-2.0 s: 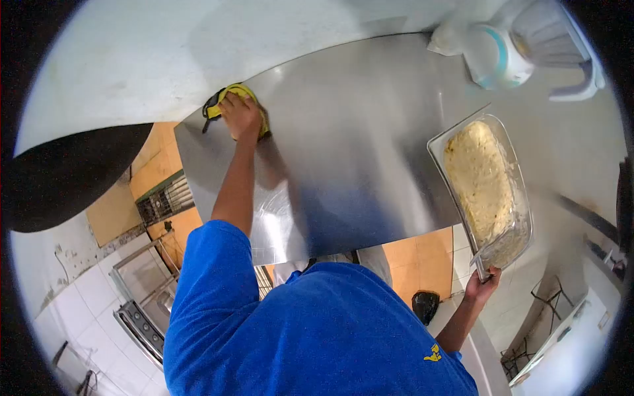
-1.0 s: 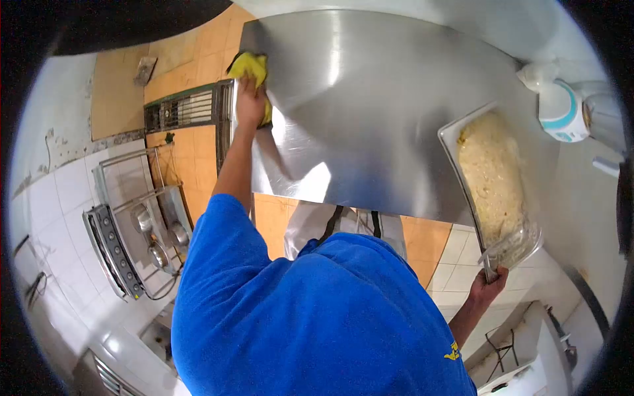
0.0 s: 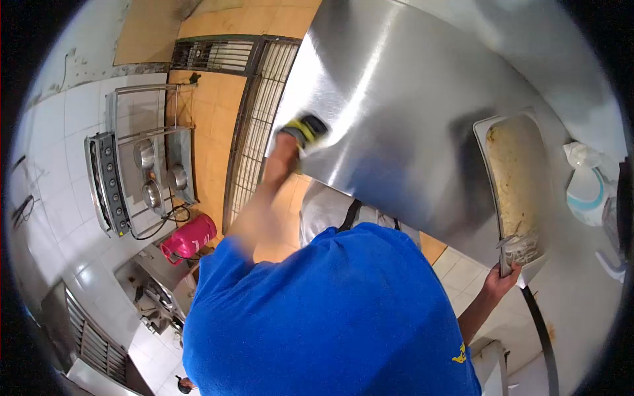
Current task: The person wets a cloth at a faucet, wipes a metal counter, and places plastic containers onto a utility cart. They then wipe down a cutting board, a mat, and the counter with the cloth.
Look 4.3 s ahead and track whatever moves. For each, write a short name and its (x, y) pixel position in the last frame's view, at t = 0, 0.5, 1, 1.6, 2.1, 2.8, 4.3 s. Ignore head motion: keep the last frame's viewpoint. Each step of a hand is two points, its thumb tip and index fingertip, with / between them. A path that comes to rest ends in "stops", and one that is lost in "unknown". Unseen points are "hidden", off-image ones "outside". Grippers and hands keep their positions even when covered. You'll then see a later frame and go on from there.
yellow and gray cloth: (305, 133) (378, 118) (320, 18) (382, 8) (347, 111) outside (270, 87)
metal pan of yellow food: (513, 190) (512, 194) (500, 197) (501, 201) (497, 201) (493, 194) (497, 142)
left hand: (295, 153)/(298, 140) (381, 158)/(394, 146) (324, 6)/(320, 7) (381, 15)/(381, 13) (280, 68)/(313, 63) (469, 347)/(501, 311) (269, 80)/(270, 78)
right hand: (514, 262)/(515, 261) (496, 270)/(493, 274) (476, 275)/(478, 274) (490, 277)/(490, 276) (493, 277)/(494, 272) (474, 266)/(477, 253) (524, 227)/(524, 219)

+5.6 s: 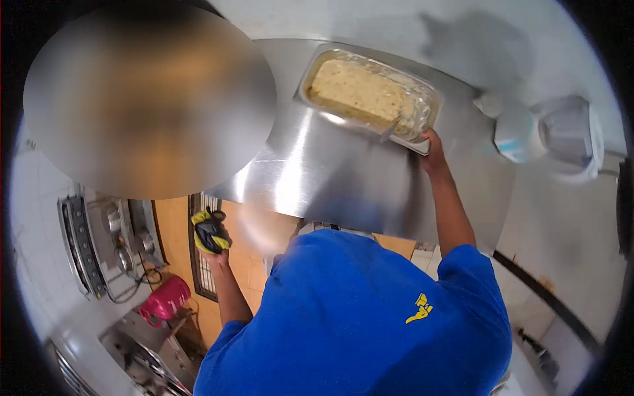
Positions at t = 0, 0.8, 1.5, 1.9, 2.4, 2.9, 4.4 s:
yellow and gray cloth: (210, 232) (229, 239) (346, 129) (250, 58) (349, 73) (169, 169) (546, 284)
metal pan of yellow food: (369, 96) (437, 97) stops
left hand: (196, 228)/(207, 218) (216, 231)/(225, 226) (252, 157)/(249, 143) (183, 231)/(180, 225) (193, 250)/(196, 250) (165, 168)/(161, 158) (571, 223)/(569, 218)
right hand: (423, 133)/(415, 127) (482, 127)/(484, 127) (334, 147)/(339, 127) (243, 78)/(243, 73) (329, 72)/(333, 66) (167, 153)/(162, 150) (529, 321)/(538, 317)

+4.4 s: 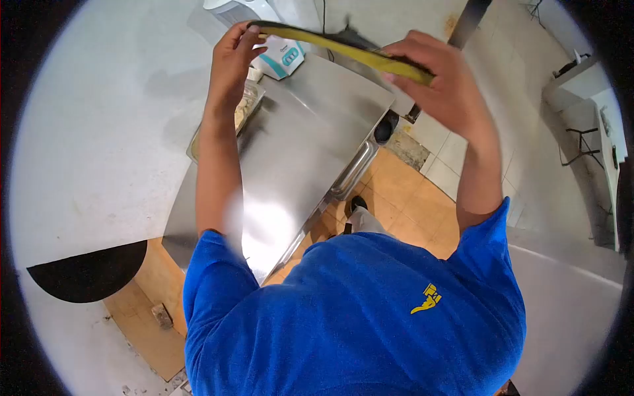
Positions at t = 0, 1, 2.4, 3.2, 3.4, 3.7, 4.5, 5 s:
yellow and gray cloth: (339, 49) (324, 117) (250, 242) (232, 313) (239, 329) (254, 364) (247, 287) (229, 291)
left hand: (256, 31)/(264, 28) (316, 117)/(303, 105) (243, 261)/(232, 251) (230, 331)/(231, 329) (240, 369)/(240, 369) outside (266, 318)/(263, 313) (249, 324)/(240, 320)
right hand: (390, 76)/(387, 56) (328, 113)/(333, 93) (256, 233)/(245, 213) (225, 320)/(219, 314) (231, 346)/(235, 344) (227, 343)/(237, 348) (236, 274)/(229, 277) (228, 266)/(218, 266)

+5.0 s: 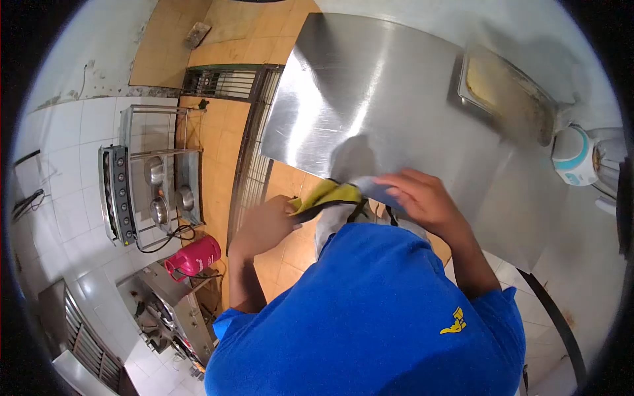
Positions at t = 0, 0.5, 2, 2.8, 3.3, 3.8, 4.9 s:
yellow and gray cloth: (335, 196) (308, 203) (350, 39) (347, 41) (328, 64) (306, 94) (408, 70)
left hand: (295, 228)/(291, 211) (286, 237)/(280, 222) (320, 47)/(321, 30) (329, 31)/(320, 16) (325, 52)/(325, 37) (286, 84)/(290, 72) (381, 66)/(383, 50)
right hand: (384, 203)/(373, 181) (327, 204)/(324, 186) (378, 57)/(386, 41) (360, 38)/(374, 24) (328, 61)/(343, 43) (287, 92)/(296, 77) (398, 73)/(416, 62)

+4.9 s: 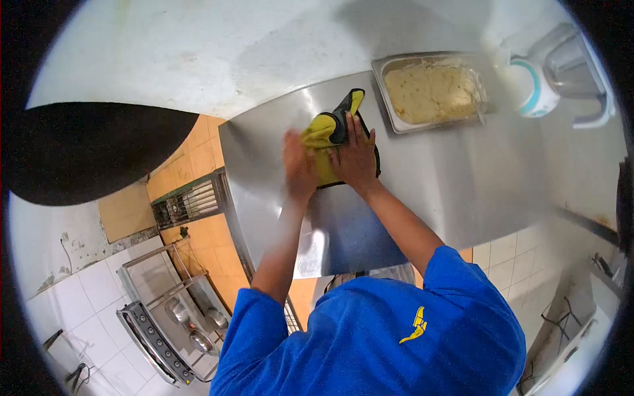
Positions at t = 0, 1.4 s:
yellow and gray cloth: (335, 141) (211, 273)
left hand: (310, 154)/(301, 136) (203, 265)/(203, 263)
right hand: (328, 150)/(337, 125) (224, 272)/(224, 268)

